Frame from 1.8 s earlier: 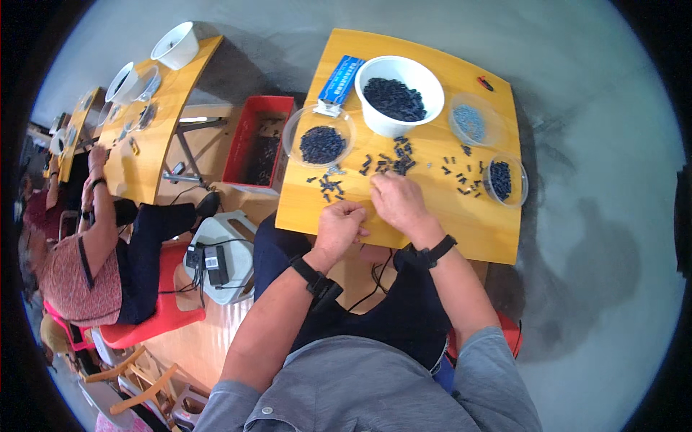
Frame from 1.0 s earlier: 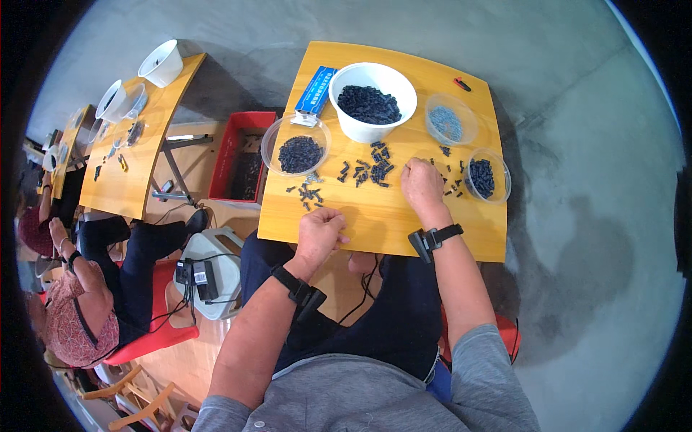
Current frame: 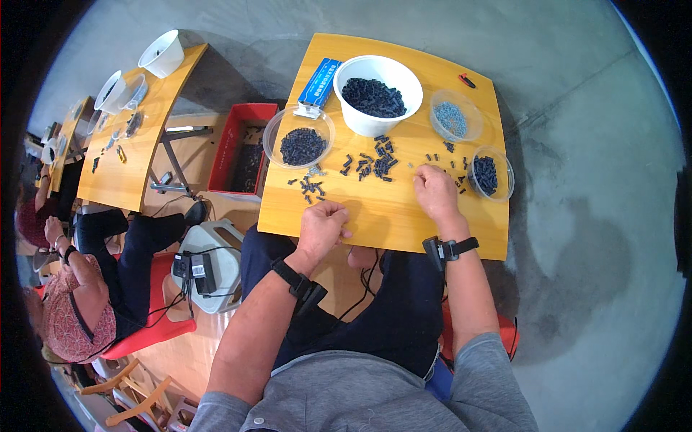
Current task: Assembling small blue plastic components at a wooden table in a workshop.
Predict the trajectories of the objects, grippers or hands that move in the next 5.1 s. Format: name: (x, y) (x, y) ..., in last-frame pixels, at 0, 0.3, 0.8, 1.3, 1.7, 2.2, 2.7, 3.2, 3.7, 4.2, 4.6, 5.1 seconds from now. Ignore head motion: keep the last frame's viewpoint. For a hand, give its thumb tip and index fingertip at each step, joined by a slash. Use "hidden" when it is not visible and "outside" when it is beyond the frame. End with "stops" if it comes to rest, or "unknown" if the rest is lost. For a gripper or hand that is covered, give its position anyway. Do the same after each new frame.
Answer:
dark blue plastic housing: (348, 161) (348, 161) (348, 161) (348, 161) (348, 161) (348, 161) (348, 161) (348, 161) (348, 161) (355, 154) (364, 194) (360, 215)
left hand: (346, 212)/(346, 213) (346, 213)/(346, 213) (346, 213)/(346, 214) (346, 213)/(346, 213) (348, 212)/(348, 212) (350, 211)/(350, 212) (350, 212)/(350, 214) (350, 212)/(351, 214) (350, 213)/(351, 215) (351, 214)/(351, 214) (344, 215)/(344, 207) (354, 256)/(356, 251)
right hand: (419, 178)/(421, 177) (412, 176)/(418, 172) (413, 168)/(415, 167) (416, 172)/(414, 162) (406, 175)/(404, 169) (363, 171)/(358, 168) (353, 172)/(352, 170) (376, 157)/(375, 155) (359, 160)/(354, 160) (365, 160)/(363, 156) (373, 196)/(367, 195) (362, 255)/(359, 258)

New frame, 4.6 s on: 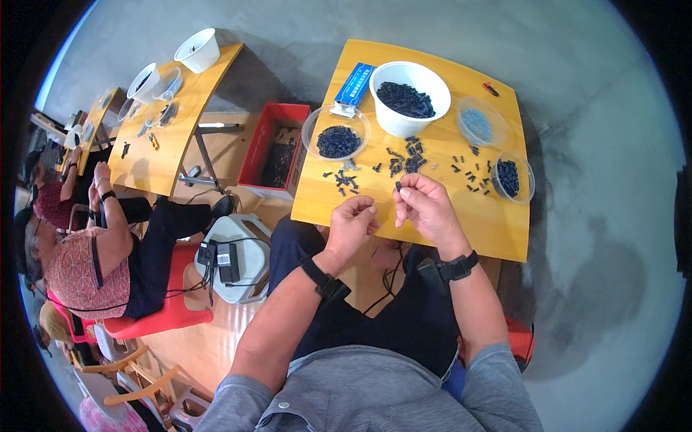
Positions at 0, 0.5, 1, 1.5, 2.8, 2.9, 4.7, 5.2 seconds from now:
dark blue plastic housing: (398, 186) (394, 205) (390, 224) (385, 243) (387, 251) (387, 252) hidden (384, 257)
left hand: (376, 208)/(376, 202) (385, 245)/(387, 241) (380, 254)/(381, 253) (381, 246)/(385, 247) (383, 255)/(391, 249) (382, 255)/(390, 250) (380, 257)/(388, 255) (383, 261)/(387, 261)
right hand: (405, 189)/(400, 188) (393, 244)/(390, 247) (385, 251)/(384, 256) (445, 183)/(447, 182) (407, 237)/(400, 237) (404, 241)/(397, 241) (395, 256)/(394, 257) (385, 170)/(385, 169)

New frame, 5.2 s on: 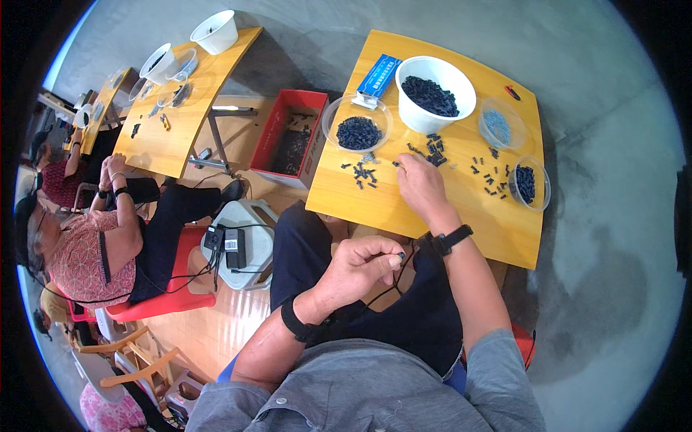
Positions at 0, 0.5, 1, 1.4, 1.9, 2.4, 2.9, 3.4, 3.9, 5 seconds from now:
dark blue plastic housing: (401, 256) (399, 251) (395, 242) (397, 244) (403, 255) (402, 253) (406, 257) stops
small dark blue plastic piece: (396, 163) (402, 158) (409, 151) stops
left hand: (399, 260)/(402, 260) (396, 254)/(399, 255) (391, 247)/(396, 245) (390, 249)/(397, 243) (396, 261)/(403, 254) (395, 259)/(403, 255) (399, 260)/(407, 257) (400, 263)/(407, 263) stops
right hand: (404, 166)/(404, 165) (399, 168)/(402, 167) (411, 180)/(411, 176) (423, 204)/(418, 204) (417, 252)/(415, 243) (416, 252)/(413, 245) (421, 255)/(415, 251) (420, 257)/(415, 251) (417, 253)/(411, 249) (419, 258)/(414, 255)

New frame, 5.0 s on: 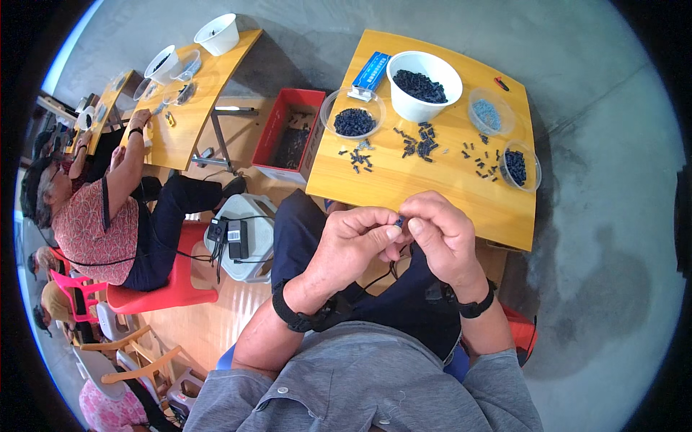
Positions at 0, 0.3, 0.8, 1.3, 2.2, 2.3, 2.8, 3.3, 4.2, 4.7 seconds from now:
dark blue plastic housing: (400, 221) (401, 224) (403, 223) (416, 225) (425, 236) (426, 237) (430, 252) hidden hidden hidden
left hand: (396, 230)/(404, 229) (397, 233)/(401, 228) (400, 234)/(406, 227) (415, 234)/(423, 227) (420, 242)/(430, 236) (421, 244)/(432, 237) (427, 258)/(442, 250) (423, 251)/(436, 246) (400, 196)/(400, 194) (392, 184)/(392, 185)
right hand: (411, 221)/(407, 219) (423, 209)/(407, 239) (412, 217)/(407, 220) (426, 215)/(419, 220) (442, 210)/(423, 261) (441, 212)/(424, 261) (438, 230)/(427, 275) (417, 233)/(401, 248) (511, 160)/(517, 170) (422, 156)/(424, 156)

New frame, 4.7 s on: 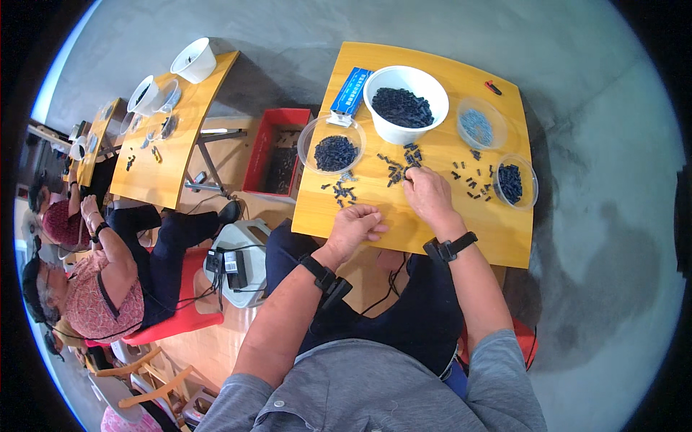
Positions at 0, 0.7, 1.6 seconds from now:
right hand: (409, 181)/(411, 180) (404, 195)/(404, 196) (392, 226)/(389, 227)

